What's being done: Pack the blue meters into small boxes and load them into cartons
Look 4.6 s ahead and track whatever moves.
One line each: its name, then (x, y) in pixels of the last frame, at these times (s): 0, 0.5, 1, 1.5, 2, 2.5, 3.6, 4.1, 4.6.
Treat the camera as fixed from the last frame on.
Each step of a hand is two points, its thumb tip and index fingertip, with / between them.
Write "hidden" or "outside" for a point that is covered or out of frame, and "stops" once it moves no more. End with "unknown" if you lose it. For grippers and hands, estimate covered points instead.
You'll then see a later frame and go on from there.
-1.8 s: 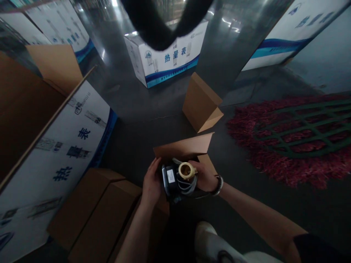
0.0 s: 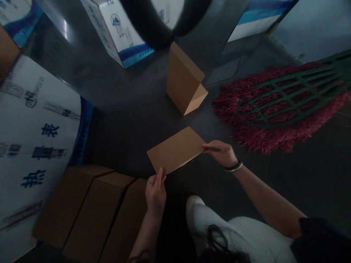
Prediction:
small brown cardboard box: (177, 151) (175, 151) (176, 153) (176, 152) (176, 150) (175, 149) (144, 149) (136, 142) (136, 142)
small brown cardboard box: (186, 81) (186, 81) (186, 81) (186, 81) (186, 81) (186, 81) (185, 84) (184, 103) (183, 148)
meter with brass fitting and cable: hidden hidden hidden hidden hidden hidden hidden (190, 95) (174, 155)
left hand: (163, 177)/(163, 168) (164, 178)/(163, 171) (163, 179)/(164, 174) (164, 177)/(162, 173) (162, 169)/(155, 164) (165, 172)/(160, 168) (158, 151)/(157, 140) (170, 142)/(162, 130) (161, 155)/(157, 147)
right hand: (204, 151)/(202, 148) (204, 151)/(204, 150) (203, 149)/(200, 145) (204, 150)/(203, 145) (192, 152)/(187, 153) (205, 148)/(203, 141) (191, 107)/(197, 90) (186, 114)/(190, 104) (181, 162)/(170, 158)

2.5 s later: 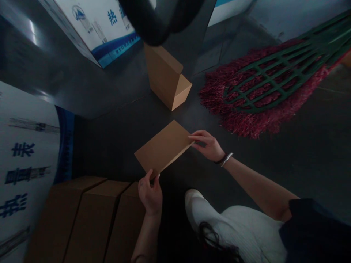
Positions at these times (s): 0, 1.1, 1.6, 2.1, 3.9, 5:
small brown cardboard box: (165, 149) (134, 153) (124, 148) stops
small brown cardboard box: (168, 79) (167, 78) (170, 99) (174, 146) hidden hidden
meter with brass fitting and cable: hidden hidden (174, 90) (165, 156) (170, 171) hidden
left hand: (157, 175)/(152, 171) (148, 154)/(146, 142) (158, 143)/(148, 132) (151, 157)/(147, 150) unknown
right hand: (195, 143)/(192, 136) (176, 103)/(179, 84) (173, 111)/(176, 100) (173, 161)/(161, 158) (175, 167)/(178, 169) unknown

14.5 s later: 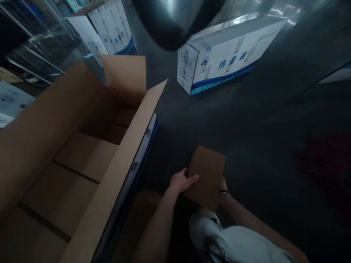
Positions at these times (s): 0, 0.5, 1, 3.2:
closed brown cardboard box: (138, 221) (138, 221) hidden (110, 107)
closed brown cardboard box: (205, 178) (259, 102) (100, 120) (84, 131)
left hand: (198, 177)/(192, 171) (254, 153)/(197, 94) (89, 126)/(93, 127) (106, 114)/(107, 113)

